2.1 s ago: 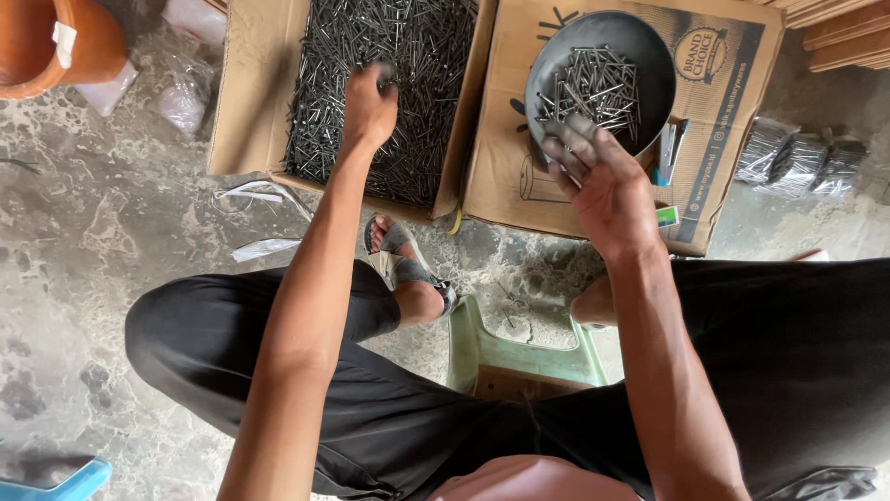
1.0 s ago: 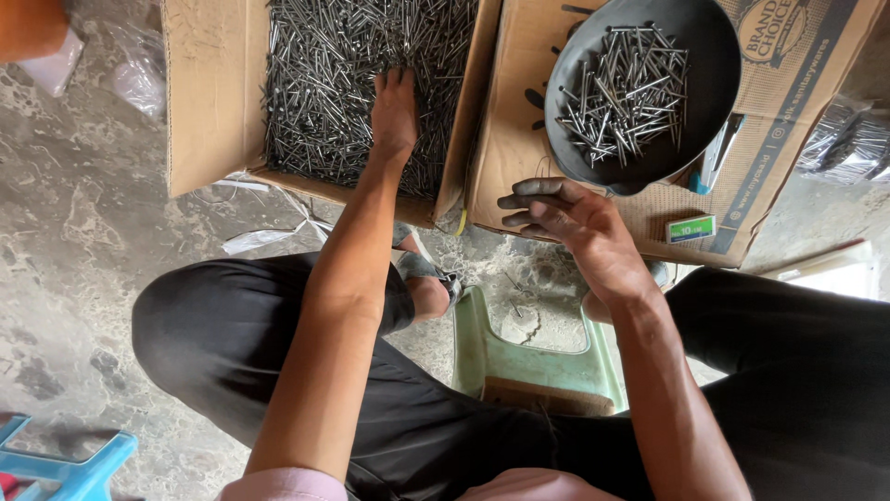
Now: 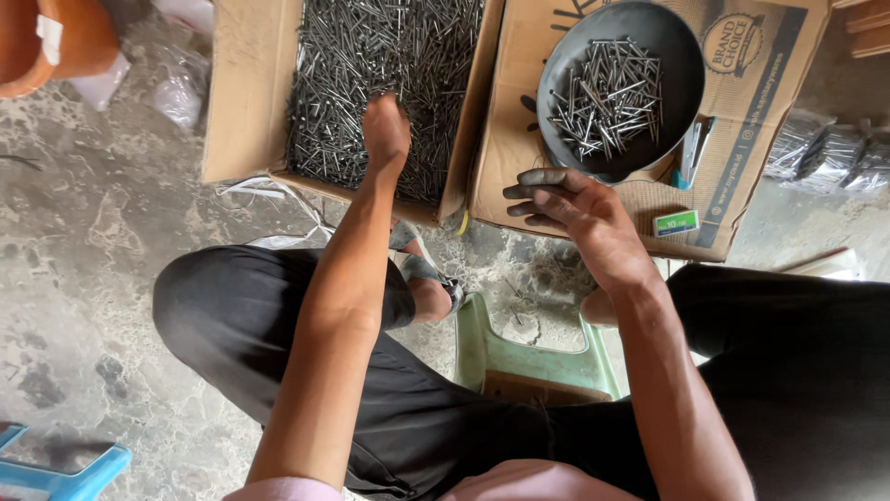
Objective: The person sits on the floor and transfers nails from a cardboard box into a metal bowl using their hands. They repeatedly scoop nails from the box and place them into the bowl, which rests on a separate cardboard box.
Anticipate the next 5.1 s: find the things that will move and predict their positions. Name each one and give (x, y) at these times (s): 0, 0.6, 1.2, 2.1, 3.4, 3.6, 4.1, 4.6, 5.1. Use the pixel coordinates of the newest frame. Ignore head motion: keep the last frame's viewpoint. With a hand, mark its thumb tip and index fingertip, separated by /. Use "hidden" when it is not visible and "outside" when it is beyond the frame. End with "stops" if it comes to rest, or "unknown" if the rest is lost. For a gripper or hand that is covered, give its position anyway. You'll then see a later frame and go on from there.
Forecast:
handful of steel nails: (388, 96) (396, 141) (525, 200) (627, 147) hidden hidden hidden hidden hidden
handful of steel nails: hidden hidden hidden hidden hidden hidden hidden (406, 145) (498, 184)
left hand: (397, 111)/(399, 102) (406, 141)/(402, 133) (528, 202)/(530, 192) (547, 120)/(551, 110) (408, 188)/(401, 162) (414, 185)/(407, 166) (425, 186)/(427, 178) (408, 147)/(412, 145) (501, 170)/(503, 155)
right hand: (532, 197)/(519, 182) (513, 226)/(510, 200) (520, 223)/(520, 204) (613, 172)/(658, 123) (561, 204)/(563, 172) (551, 207)/(548, 178) (526, 193)/(517, 167) (507, 213)/(499, 190) (501, 172)/(502, 162)

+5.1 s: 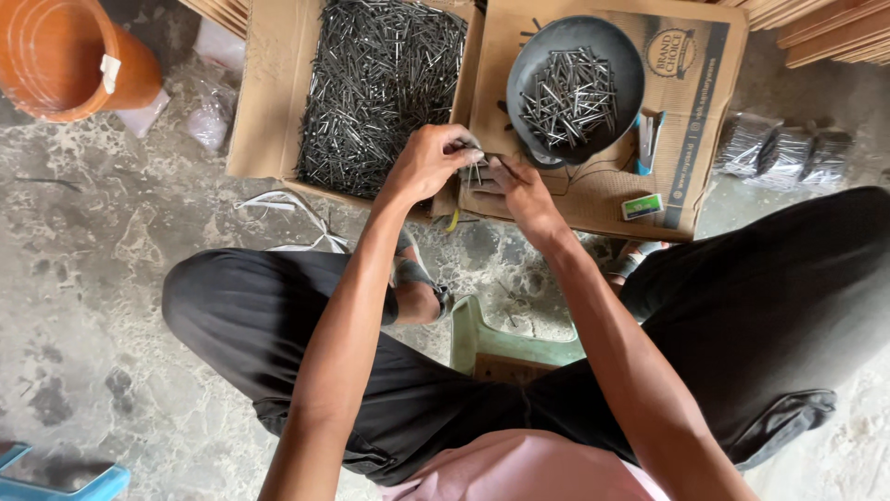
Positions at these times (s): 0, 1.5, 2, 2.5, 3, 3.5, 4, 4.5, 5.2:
handful of steel nails: hidden hidden hidden hidden (386, 170) (476, 176) (549, 132) hidden hidden
left hand: (478, 156)/(480, 145) (419, 199)/(422, 189) (413, 202)/(416, 207) (391, 187)/(390, 182) (385, 172)/(385, 174) (473, 179)/(475, 168) (413, 144)/(411, 131) (403, 196)/(406, 185) (413, 200)/(414, 195)
right hand: (474, 148)/(479, 151) (498, 160)/(484, 152) (508, 159)/(494, 150) (506, 177)/(490, 171) (502, 186)/(487, 178) (482, 196)/(482, 204) (557, 131)/(526, 142) (515, 168)/(506, 156) (507, 160)/(498, 150)

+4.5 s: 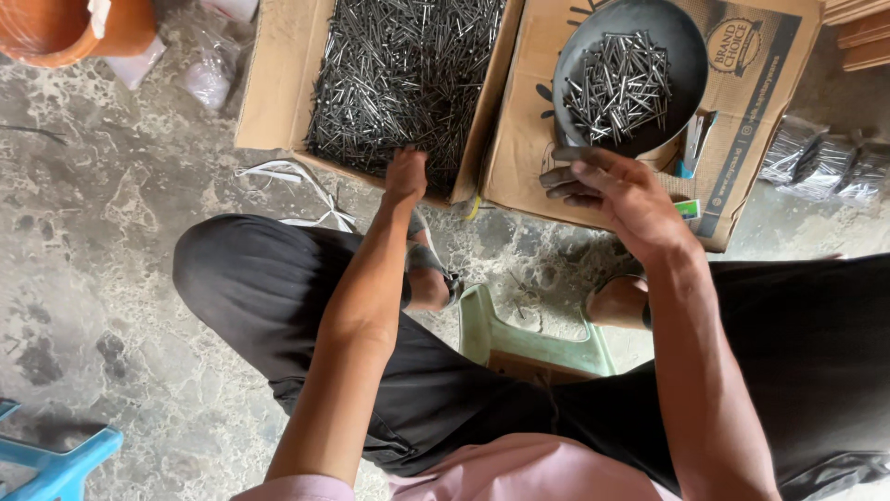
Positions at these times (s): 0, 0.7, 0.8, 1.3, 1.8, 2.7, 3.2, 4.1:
handful of steel nails: hidden hidden hidden (493, 157) (540, 176) hidden hidden hidden
left hand: (421, 173)/(425, 161) (433, 179)/(434, 174) (428, 162)/(428, 154) (496, 140)/(504, 141) (544, 151)/(552, 142) (443, 178)/(445, 158) (444, 177)/(444, 176) (518, 147)/(517, 136)
right hand: (575, 168)/(561, 151) (568, 159)/(554, 144) (568, 163)/(555, 147) (544, 177)/(552, 134) (538, 187)/(531, 198) (567, 159)/(561, 148) (563, 155)/(557, 142) (557, 170)/(563, 142)

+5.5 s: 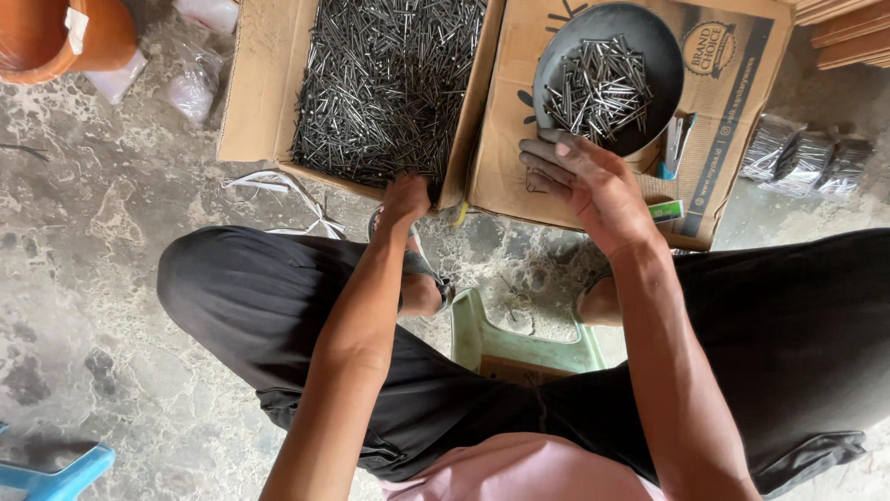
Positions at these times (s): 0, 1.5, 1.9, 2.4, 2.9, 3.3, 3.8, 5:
handful of steel nails: hidden hidden hidden (430, 147) (524, 183) (502, 162) hidden hidden
left hand: (421, 197)/(424, 188) (425, 197)/(426, 193) (412, 176)/(419, 174) (429, 151)/(428, 138) (518, 178)/(522, 154) (513, 145)/(517, 135) (440, 102)/(447, 87) (421, 114)/(430, 120)
right hand: (557, 145)/(548, 131) (553, 162)/(538, 146) (546, 166)/(532, 149) (538, 174)/(529, 153) (519, 192)/(515, 184) (538, 166)/(536, 155) (593, 136)/(562, 144) (506, 178)/(499, 177)

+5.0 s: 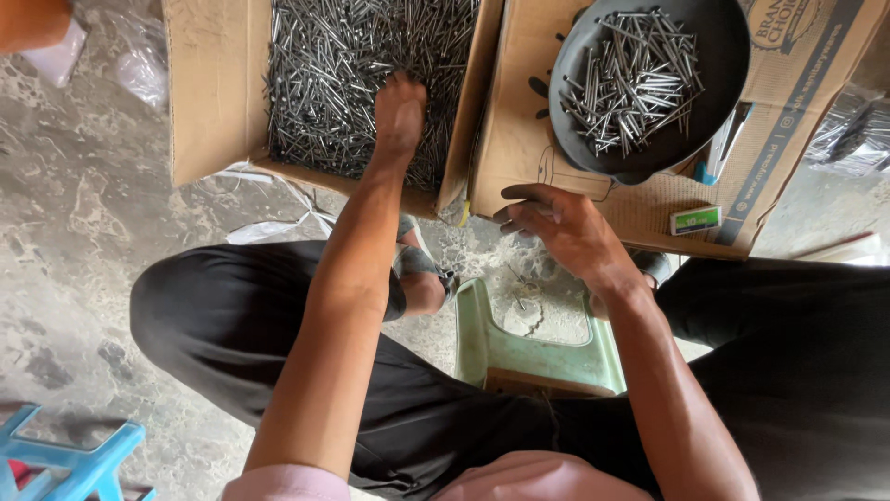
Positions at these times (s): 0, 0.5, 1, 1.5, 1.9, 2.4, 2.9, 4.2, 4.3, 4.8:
handful of steel nails: hidden (396, 107) (458, 166) (549, 205) (580, 194) (608, 178) (647, 143) hidden hidden hidden
left hand: (410, 90)/(422, 97) (394, 117)/(392, 123) (456, 173)/(450, 169) (548, 187)/(556, 192) (564, 187)/(571, 184) (572, 176)/(583, 166) (598, 165)/(628, 94) (433, 174)/(433, 168) (427, 179)/(428, 175) (407, 153)/(405, 136)
right hand: (510, 211)/(501, 200) (505, 232)/(498, 207) (510, 231)/(513, 197) (563, 212)/(561, 201) (592, 196)/(589, 183) (648, 173)/(649, 154) (646, 176)/(681, 125) (537, 209)/(530, 186) (535, 209)/(527, 189) (524, 232)/(515, 209)

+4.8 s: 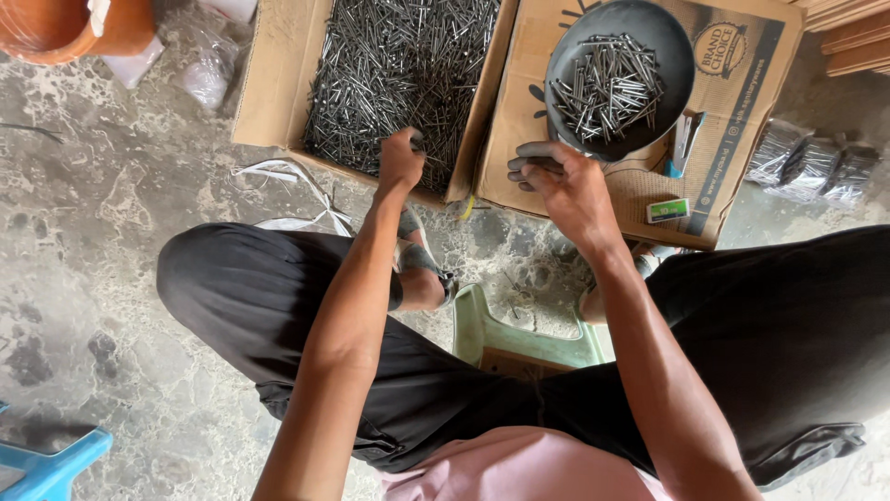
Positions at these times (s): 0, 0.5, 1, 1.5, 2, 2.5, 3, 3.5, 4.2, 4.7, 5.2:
handful of steel nails: (420, 145) (511, 150) (553, 145) hidden hidden hidden hidden hidden hidden hidden hidden
handful of steel nails: hidden hidden hidden hidden hidden hidden (435, 123) (579, 150) hidden hidden hidden
left hand: (423, 150)/(422, 137) (510, 152)/(516, 134) (550, 135)/(553, 118) (431, 154)/(434, 150) (434, 183)/(437, 174) (427, 187)/(429, 190) (441, 117)/(444, 124) (582, 163)/(591, 144) (412, 158)/(416, 152) (414, 179)/(421, 162) (427, 175)/(430, 166)
right hand: (523, 170)/(516, 153) (519, 169)/(511, 153) (562, 145)/(556, 138) (587, 128)/(568, 120) (550, 141)/(538, 125) (548, 139)/(537, 127) (539, 155)/(532, 140) (591, 131)/(564, 131) (591, 118)/(561, 110) (530, 149)/(515, 139) (527, 146)/(515, 138)

